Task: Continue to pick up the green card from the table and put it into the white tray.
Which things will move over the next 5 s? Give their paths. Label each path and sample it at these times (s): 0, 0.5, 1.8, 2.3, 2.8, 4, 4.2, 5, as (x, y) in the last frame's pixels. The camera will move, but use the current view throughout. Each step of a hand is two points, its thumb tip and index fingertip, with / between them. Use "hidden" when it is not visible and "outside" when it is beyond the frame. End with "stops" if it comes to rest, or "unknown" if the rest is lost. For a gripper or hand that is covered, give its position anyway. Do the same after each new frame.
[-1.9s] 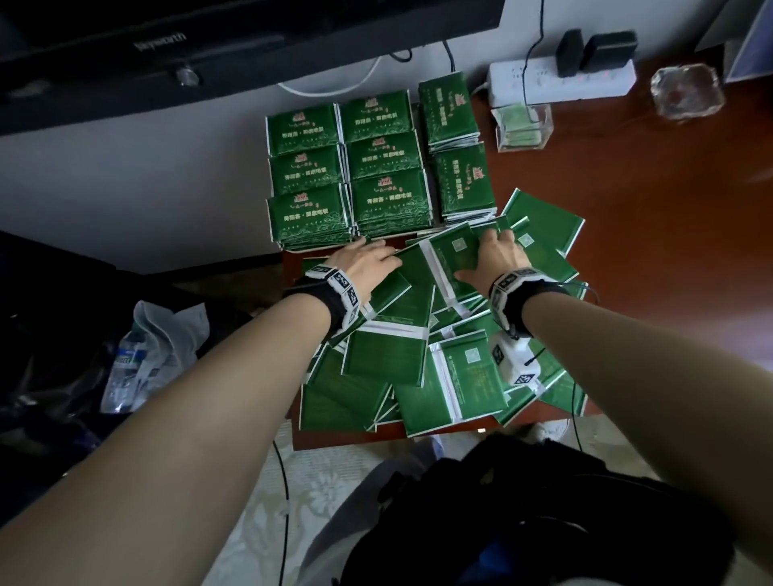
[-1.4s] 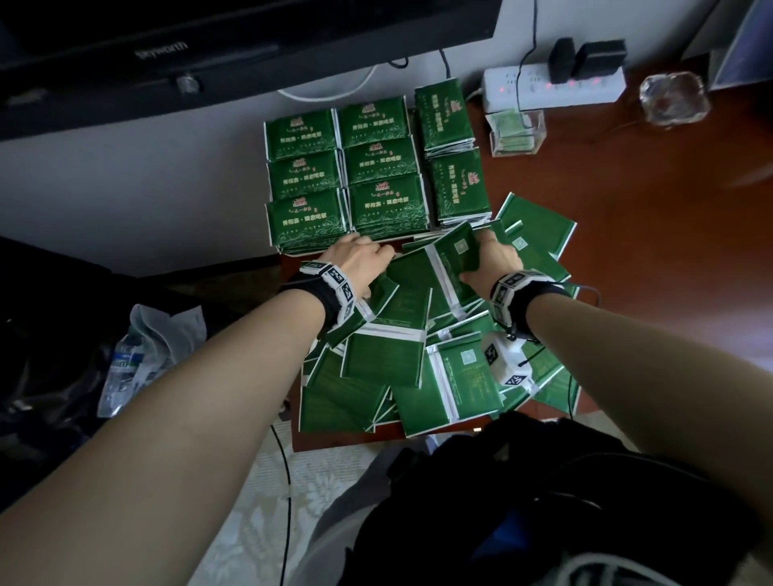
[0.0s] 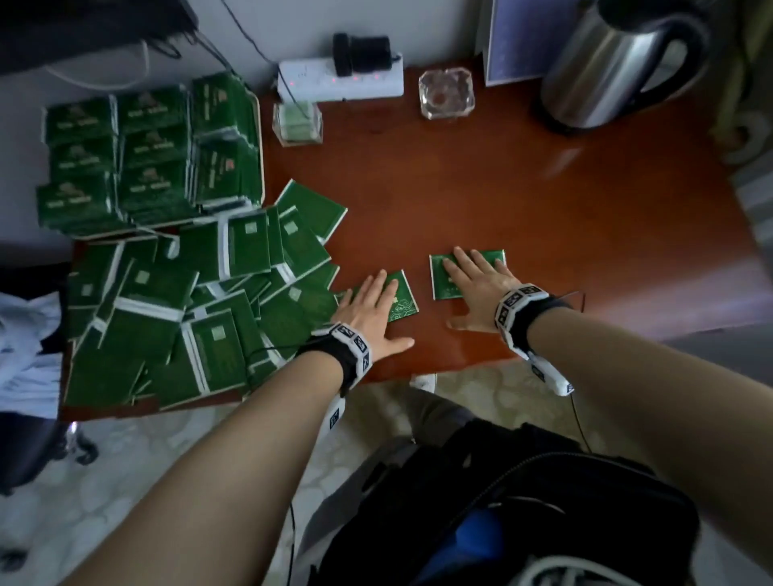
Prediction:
green card: (389, 300) (412, 373) (113, 253) outside (41, 155) (95, 159) (94, 158) (82, 157)
green card: (465, 274) (474, 352) (196, 210) (66, 198) (91, 139) (142, 145) (143, 146) (152, 144)
left hand: (411, 339)/(392, 280) (396, 402)/(425, 356) (85, 283)/(68, 251) outside outside/(19, 166) (79, 178)/(81, 150) (80, 174)/(79, 146) (76, 167)/(86, 158)
right hand: (448, 324)/(448, 259) (484, 388)/(453, 339) (221, 210)/(214, 198) (82, 196)/(77, 179) (115, 147)/(113, 143) (165, 167)/(135, 142) (164, 165)/(136, 140) (177, 160)/(172, 150)

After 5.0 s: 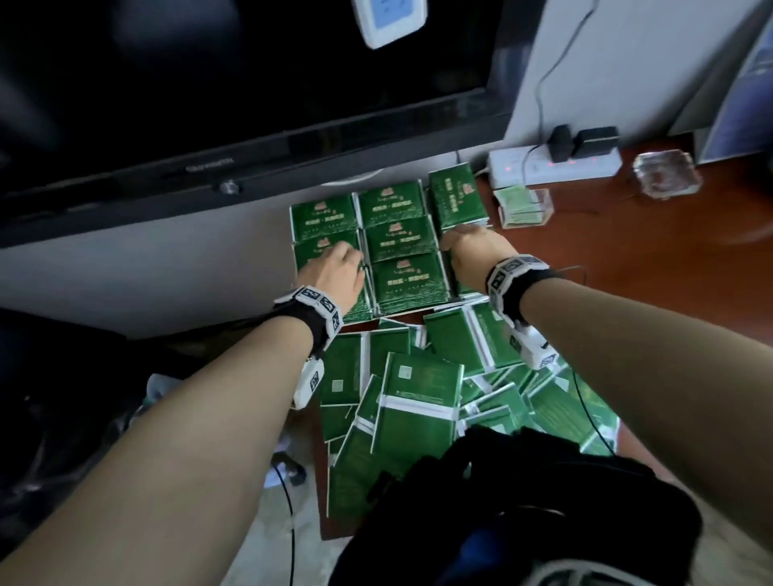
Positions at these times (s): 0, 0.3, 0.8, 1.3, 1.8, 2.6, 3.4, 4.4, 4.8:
green card: hidden (486, 322) (486, 322) (486, 322) (503, 337) (537, 355) (659, 339) (701, 450) (722, 430)
green card: hidden (543, 329) (543, 329) (543, 329) (544, 348) (623, 334) (762, 341) outside outside
left hand: (362, 269)/(358, 258) (445, 334)/(449, 336) (503, 391)/(503, 390) (505, 352)/(521, 338) (496, 343)/(532, 315) (575, 334)/(567, 311) (722, 354)/(674, 316) (709, 490)/(728, 444) (758, 458)/(724, 444)
right hand: (463, 258)/(445, 247) (594, 331)/(575, 323) (673, 424)/(653, 424) (625, 353)/(616, 354) (550, 344)/(576, 318) (659, 328)/(653, 327) outside/(740, 303) outside/(766, 419) outside

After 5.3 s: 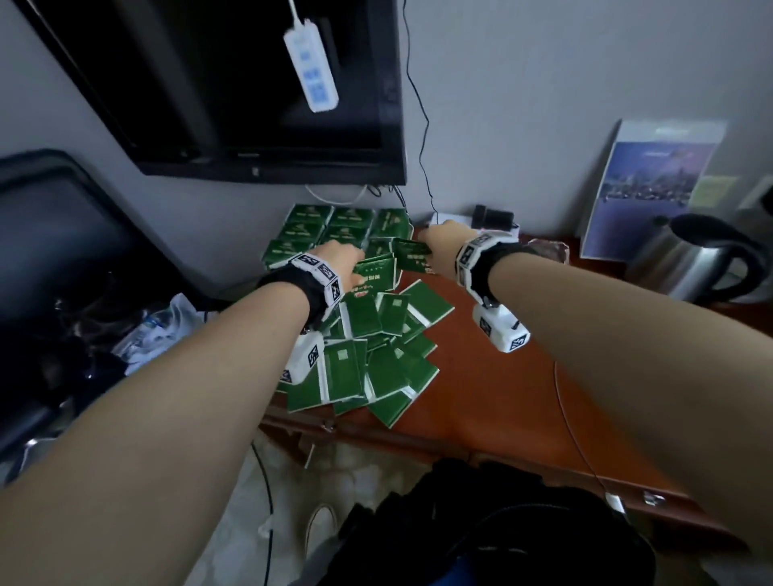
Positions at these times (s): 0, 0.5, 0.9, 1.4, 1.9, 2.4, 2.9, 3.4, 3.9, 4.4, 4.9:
green card: (373, 273) (270, 243) (261, 240) (284, 242) (288, 250) stops
green card: (413, 255) (307, 237) (296, 235) (314, 240) (327, 255) (329, 256) (331, 257) (338, 253) stops
left hand: (361, 276)/(359, 253) (252, 241)/(261, 228) (243, 233)/(249, 228) (268, 232)/(278, 231) (274, 256)/(288, 251) (275, 259)/(286, 246) (279, 264)/(291, 245) (291, 259)/(294, 259) (302, 298)/(306, 306) (316, 316)/(320, 320) (377, 310)/(399, 307)
right hand: (436, 255)/(428, 254) (327, 237)/(324, 236) (314, 231)/(313, 228) (329, 233)/(327, 234) (338, 267)/(331, 249) (335, 268)/(330, 250) (335, 271)/(330, 248) (342, 265)/(339, 251) (363, 354)/(367, 350) (341, 364)/(360, 366) (337, 367)/(372, 363)

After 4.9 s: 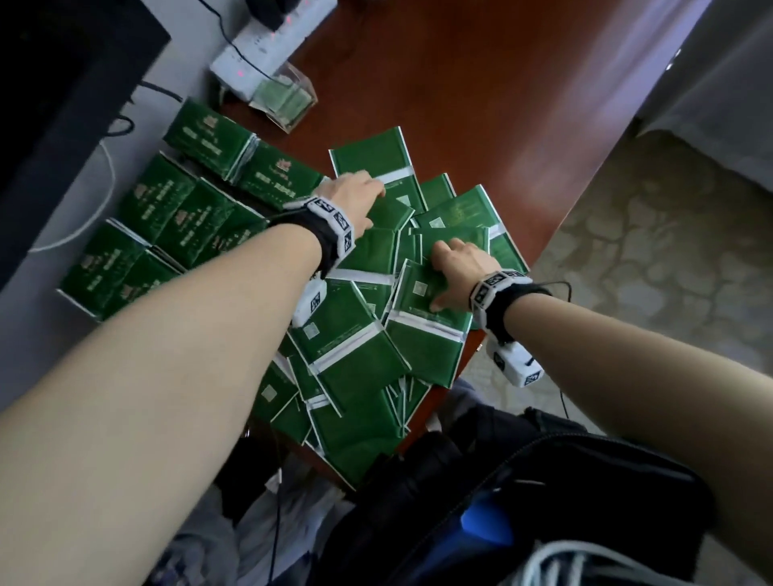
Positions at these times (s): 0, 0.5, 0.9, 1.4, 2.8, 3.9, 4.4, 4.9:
green card: (384, 217) (386, 220) (386, 219) (411, 173) (466, 118) (469, 42) (350, 49) (214, 139)
green card: (429, 324) (428, 328) (429, 323) (481, 232) (495, 104) (454, 50) (365, 47) (276, 143)
green card: (454, 239) (454, 239) (454, 239) (469, 237) (528, 95) stops
left hand: (370, 225)/(377, 193) (368, 234)/(382, 192) (376, 231)/(373, 201) (409, 158)/(402, 137) (468, 167)/(439, 118) (441, 72)/(444, 57) (334, 78)/(318, 63) (189, 161)/(198, 155)
right hand: (429, 309)/(438, 264) (429, 309)/(441, 268) (430, 306)/(444, 267) (491, 200)/(494, 187) (545, 91)/(490, 64) (516, 0)/(495, 7) (420, 1)/outside (319, 120)/(293, 111)

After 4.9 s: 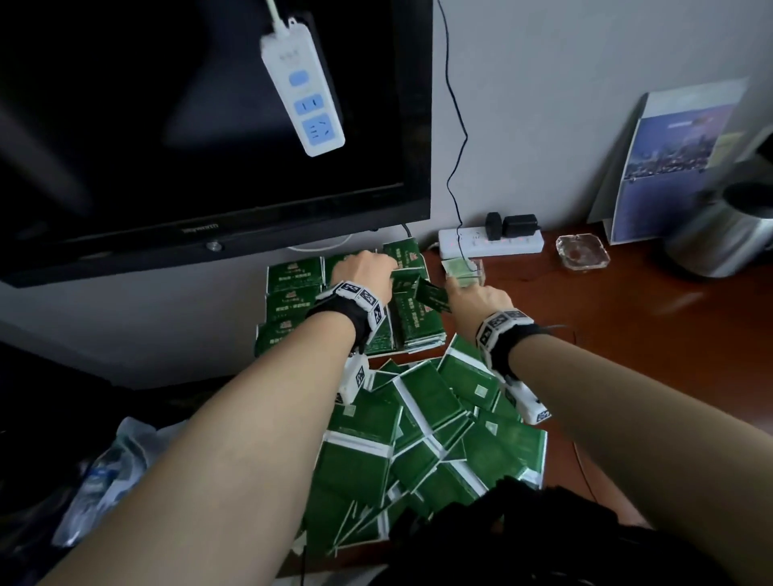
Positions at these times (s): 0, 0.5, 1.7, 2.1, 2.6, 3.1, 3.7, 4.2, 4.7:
green card: (434, 295) (414, 301) (419, 314) (419, 315) (415, 316) (415, 315) (417, 311) stops
green card: (633, 405) (633, 405) (633, 405) (633, 405) (633, 405) (633, 405) (633, 405) (633, 405) (630, 425)
left hand: (383, 273)/(390, 273) (374, 262)/(390, 242) (394, 290)/(404, 267) (396, 286)/(405, 265) (401, 286)/(405, 262) (402, 287)/(404, 262) (448, 311)/(451, 292) (504, 395)/(519, 377) (499, 374)/(512, 353)
right hand: (464, 306)/(455, 291) (451, 303)/(434, 289) (421, 308)/(439, 294) (421, 309)/(442, 303) (416, 306)/(435, 301) (417, 299)/(436, 298) (506, 347)/(506, 354) (629, 443)/(624, 447) (653, 416)/(651, 401)

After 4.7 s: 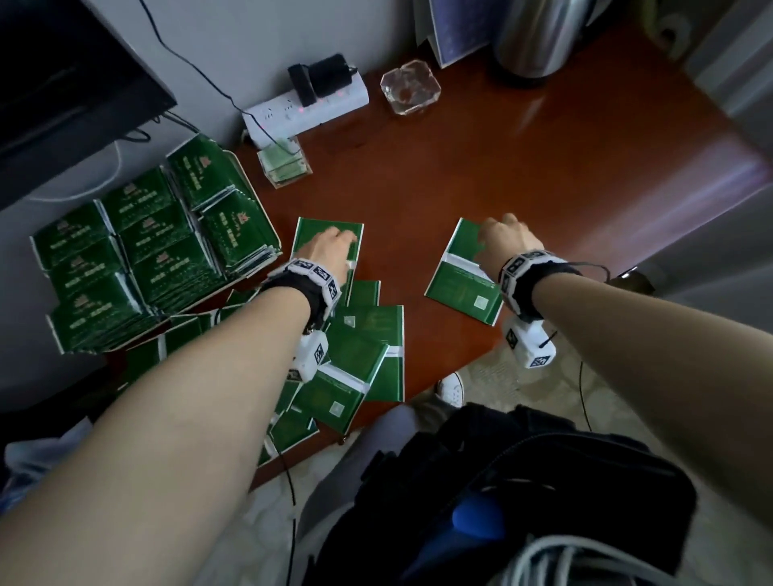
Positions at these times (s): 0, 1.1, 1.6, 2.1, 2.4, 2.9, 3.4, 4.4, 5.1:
green card: (471, 271) (479, 274) (488, 245) (527, 285) (528, 307) (392, 232) (209, 267) (138, 234) (143, 200)
green card: (326, 259) (336, 262) (430, 247) (466, 321) (490, 332) (340, 294) (148, 342) (54, 269) (76, 230)
left hand: (339, 268)/(350, 239) (342, 254)/(329, 230) (446, 246)/(428, 223) (513, 353)/(491, 290) (486, 352)/(497, 321) (348, 346)/(332, 311) (100, 413)/(97, 375) outside/(26, 281) (21, 259)/(44, 216)
right hand: (488, 255)/(487, 240) (469, 264)/(486, 237) (507, 248)/(488, 212) (538, 332)/(517, 270) (562, 320)/(525, 298) (439, 249)/(426, 235) (221, 275)/(204, 259) (145, 251)/(142, 244) (141, 213)/(108, 184)

